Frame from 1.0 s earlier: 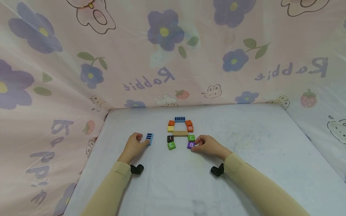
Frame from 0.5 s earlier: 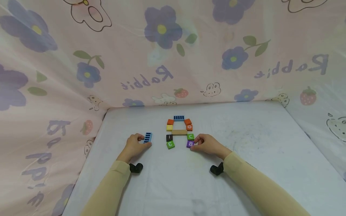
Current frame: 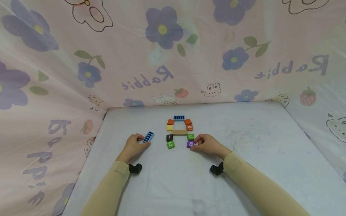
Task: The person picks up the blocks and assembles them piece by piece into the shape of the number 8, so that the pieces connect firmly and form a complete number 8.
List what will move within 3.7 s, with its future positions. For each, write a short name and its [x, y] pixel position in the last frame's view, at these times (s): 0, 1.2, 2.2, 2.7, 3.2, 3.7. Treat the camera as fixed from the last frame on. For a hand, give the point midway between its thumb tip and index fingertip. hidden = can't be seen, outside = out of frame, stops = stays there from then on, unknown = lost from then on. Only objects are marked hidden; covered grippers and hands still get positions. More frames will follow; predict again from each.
blue striped rectangular block: [149, 137] [172, 148] [179, 156] [180, 154] [181, 151] hidden
left hand: [148, 142] [170, 153] [175, 159] [178, 156] [179, 153] unknown

